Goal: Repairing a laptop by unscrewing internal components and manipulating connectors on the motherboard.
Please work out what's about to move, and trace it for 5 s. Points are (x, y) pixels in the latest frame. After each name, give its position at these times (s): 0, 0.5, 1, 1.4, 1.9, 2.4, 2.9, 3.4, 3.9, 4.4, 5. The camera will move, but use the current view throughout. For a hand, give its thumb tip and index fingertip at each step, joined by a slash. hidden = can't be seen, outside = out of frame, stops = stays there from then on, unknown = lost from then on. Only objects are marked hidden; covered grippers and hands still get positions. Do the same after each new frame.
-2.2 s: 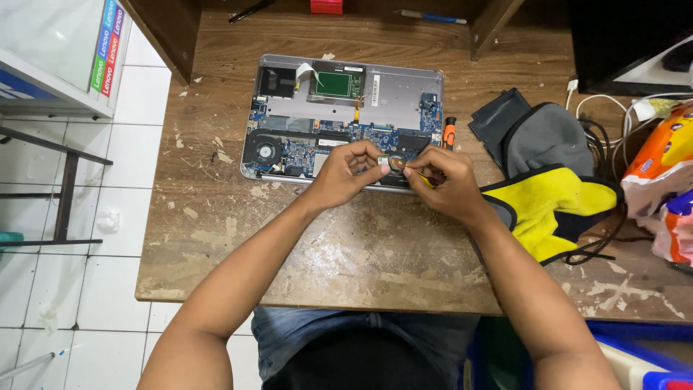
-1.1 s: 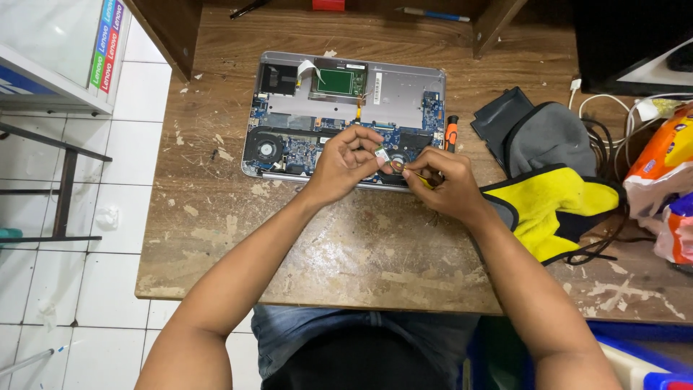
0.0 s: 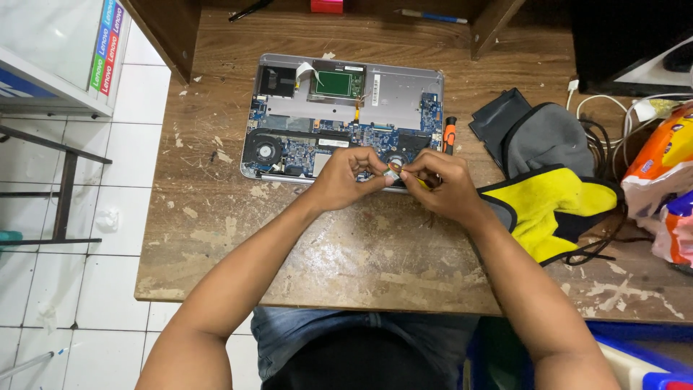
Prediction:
small circuit card with white label: (391, 174) (384, 164) (385, 167) (389, 172) (389, 170) (389, 173) (387, 170) (384, 165) (382, 161) (383, 162) (387, 168)
left hand: (390, 184)/(388, 171) (387, 170)/(384, 160) (388, 174)/(385, 163) (392, 180)/(390, 168) (389, 177)/(387, 164) (390, 179)/(389, 167) (390, 176)/(388, 164) (387, 174)/(384, 161) (385, 170)/(384, 156) (386, 170)/(385, 158) (389, 176)/(388, 162)

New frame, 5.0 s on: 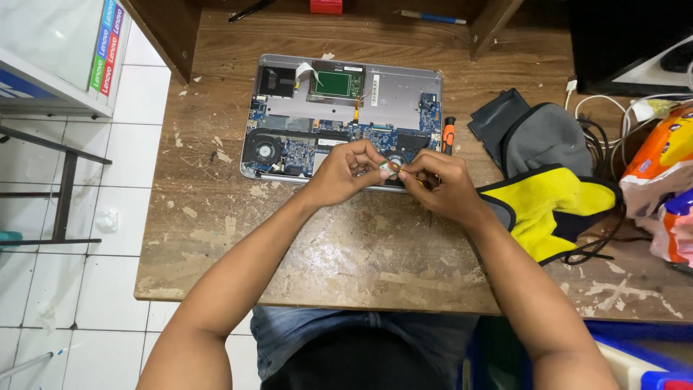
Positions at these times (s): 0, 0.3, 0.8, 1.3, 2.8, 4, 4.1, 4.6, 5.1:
left hand: (389, 175)/(388, 162) (382, 164)/(380, 152) (387, 172)/(386, 160) (389, 175)/(389, 161) (389, 177)/(391, 164) (389, 180)/(393, 168) (387, 178)/(395, 167) (378, 169)/(389, 157) (383, 168)/(389, 145)

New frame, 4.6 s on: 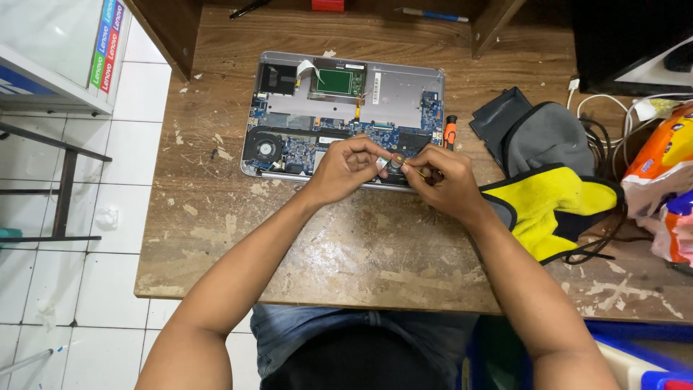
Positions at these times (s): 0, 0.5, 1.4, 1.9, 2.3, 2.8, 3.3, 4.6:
small circuit card with white label: (381, 163) (386, 161) (389, 166) (389, 167) (389, 167) (387, 163) (386, 158) (391, 176)
left hand: (379, 167)/(390, 155) (384, 167)/(390, 143) (389, 171)/(392, 148) (389, 171)/(391, 145) (389, 168)/(391, 145) (387, 167)/(389, 144) (386, 164)/(387, 147) (389, 187)/(385, 172)

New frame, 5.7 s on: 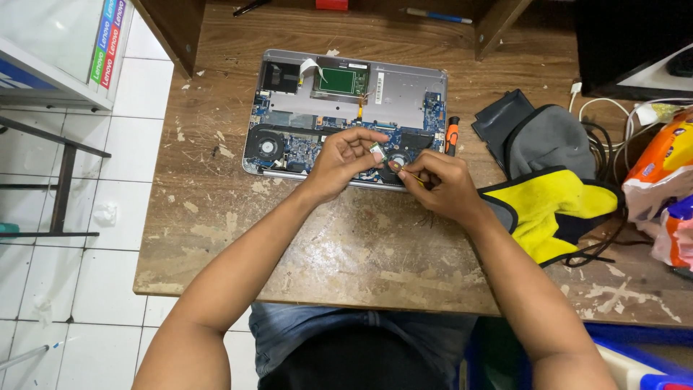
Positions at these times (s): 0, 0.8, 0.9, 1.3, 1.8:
small circuit card with white label: (378, 152) (381, 160) (381, 159) (383, 160) (387, 166)

